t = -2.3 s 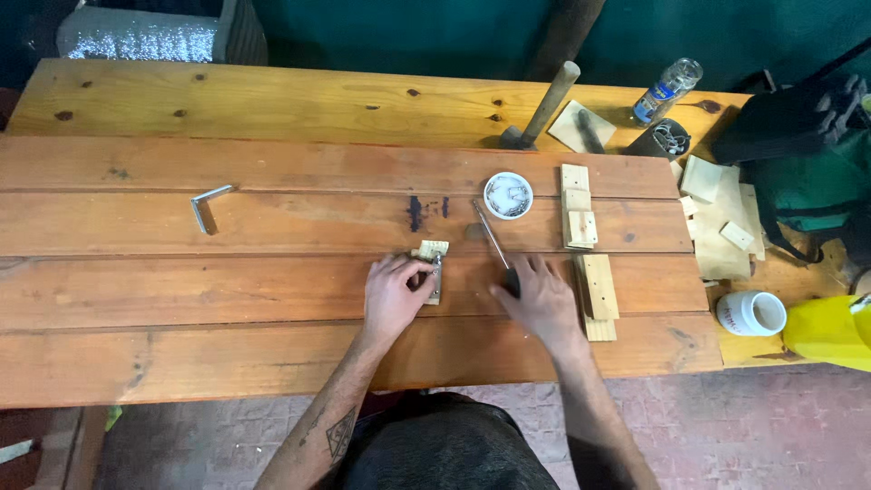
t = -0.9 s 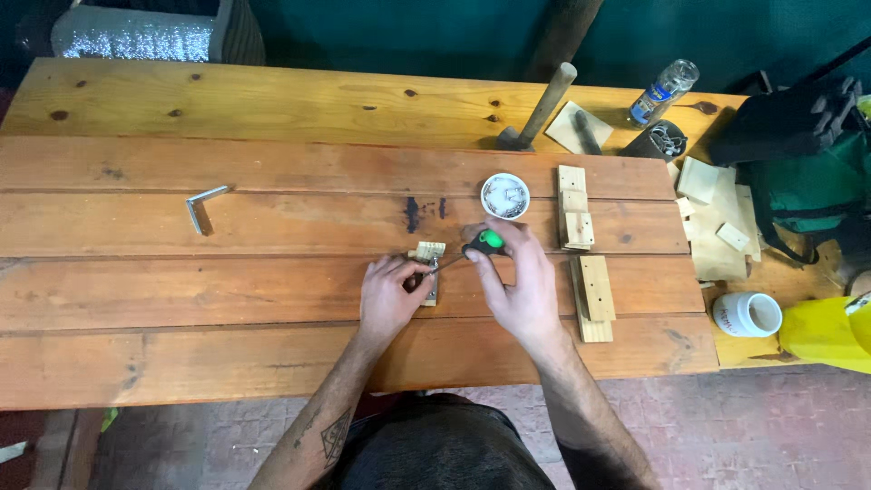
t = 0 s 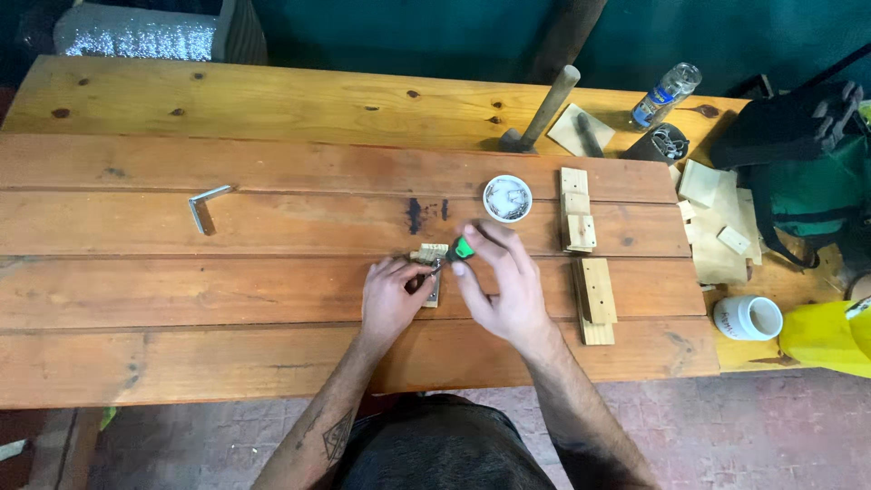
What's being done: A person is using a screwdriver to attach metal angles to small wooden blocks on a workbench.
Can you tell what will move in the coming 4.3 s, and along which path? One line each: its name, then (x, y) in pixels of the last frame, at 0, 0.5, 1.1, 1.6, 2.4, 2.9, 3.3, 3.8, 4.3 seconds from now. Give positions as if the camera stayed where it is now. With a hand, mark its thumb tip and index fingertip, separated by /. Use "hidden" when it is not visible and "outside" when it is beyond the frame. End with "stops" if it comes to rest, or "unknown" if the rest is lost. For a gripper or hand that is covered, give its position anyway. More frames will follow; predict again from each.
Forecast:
green and black screwdriver: (456, 253) (450, 250) (442, 253) (457, 250) (457, 250) (460, 250) (457, 250) (453, 250) (475, 243)
right hand: (458, 261)/(463, 231) (454, 253)/(455, 227) (445, 259)/(439, 236) (460, 252)/(455, 231) (459, 253)/(461, 231) (457, 255)/(469, 237) (461, 255)/(446, 222) (440, 257)/(447, 232) (469, 244)/(480, 218)

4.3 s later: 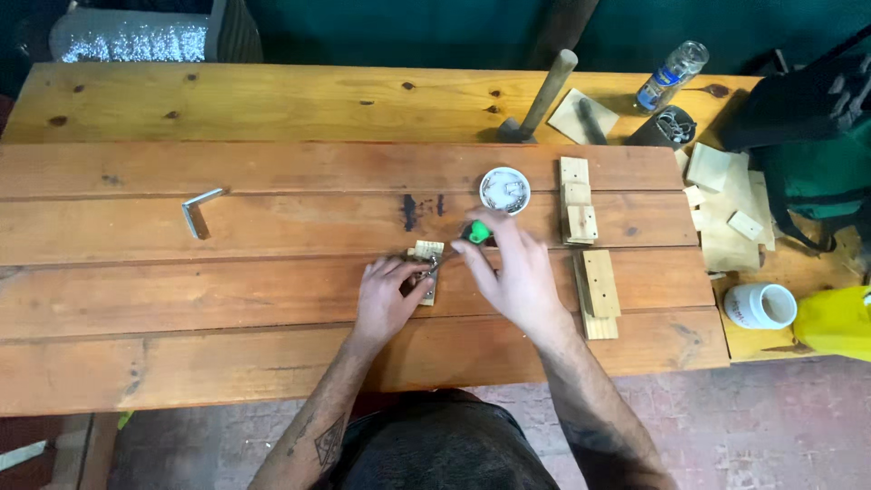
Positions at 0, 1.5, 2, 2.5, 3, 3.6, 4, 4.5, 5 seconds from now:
green and black screwdriver: (465, 241) (504, 274) (504, 274) (504, 274) (504, 274) (504, 274) (504, 274) (494, 264) (541, 249)
left hand: (429, 280)/(428, 270) (431, 281)/(430, 272) (428, 280)/(429, 271) (428, 277)/(426, 271) (427, 276)/(428, 270) (430, 300)/(426, 268) (429, 287)/(425, 282) stops
right hand: (459, 243)/(468, 215) (527, 200)/(528, 196) (513, 191)/(509, 189) (440, 293)/(436, 288) (437, 292)/(433, 287) (436, 287)/(436, 282) (435, 285)/(436, 282) (482, 285)/(497, 261) (541, 248)/(573, 212)

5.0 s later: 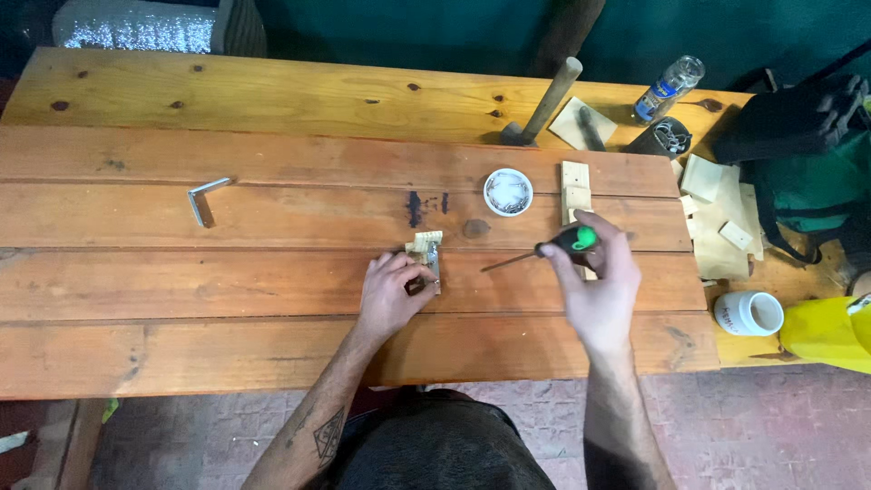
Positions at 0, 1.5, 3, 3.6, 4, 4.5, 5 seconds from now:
green and black screwdriver: (547, 249) (457, 265) (461, 258) (461, 262) (455, 257) (453, 265) (460, 256)
right hand: (548, 247)/(581, 213) (450, 265)/(458, 250) (462, 264)/(465, 236) (452, 272)/(456, 243) (464, 257)/(438, 231) (450, 268)/(444, 250) (465, 256)/(446, 230)

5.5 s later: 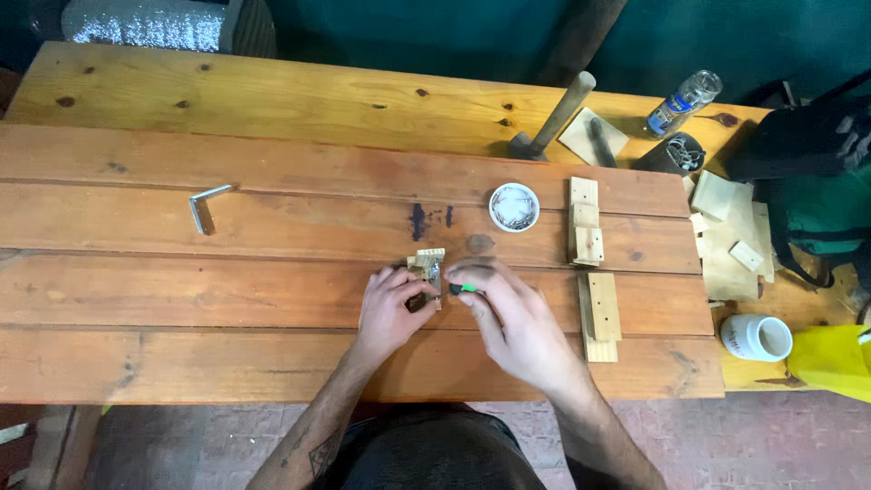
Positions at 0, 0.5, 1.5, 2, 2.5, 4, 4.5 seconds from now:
right hand: (459, 294)/(446, 278) (461, 289)/(473, 269) (449, 293)/(449, 263) (459, 296)/(468, 274) (468, 293)/(440, 256) (455, 292)/(476, 270) (476, 282)/(474, 261)

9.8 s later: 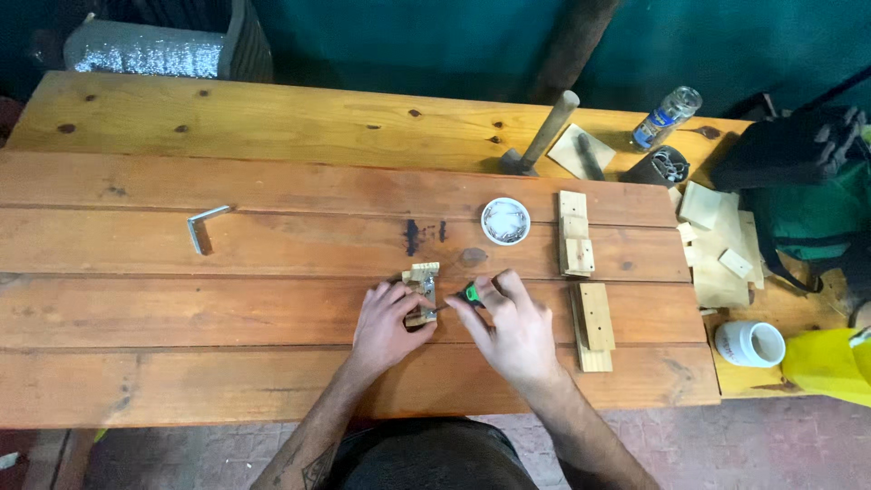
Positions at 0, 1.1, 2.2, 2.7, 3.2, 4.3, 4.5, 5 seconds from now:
green and black screwdriver: (463, 297) (478, 290) (519, 301) (484, 296) stops
wooden block assembly with bracket: (422, 291) (421, 288) (413, 298) (399, 284) (300, 200) stops
metal angle bracket: (196, 223) (196, 223) (196, 223) (196, 223) hidden (207, 215) (206, 212) (250, 221)
left hand: (435, 324)/(427, 310) (430, 333)/(411, 247) (424, 342)/(403, 277) (417, 328)/(384, 268) (286, 249)/(291, 190) (201, 210)/(210, 205) (201, 209)/(201, 207) (245, 198)/(239, 201)
right hand: (448, 301)/(475, 279) (474, 288)/(505, 276) (537, 326)/(563, 334) (488, 326)/(508, 322) (492, 326)/(508, 314) stops

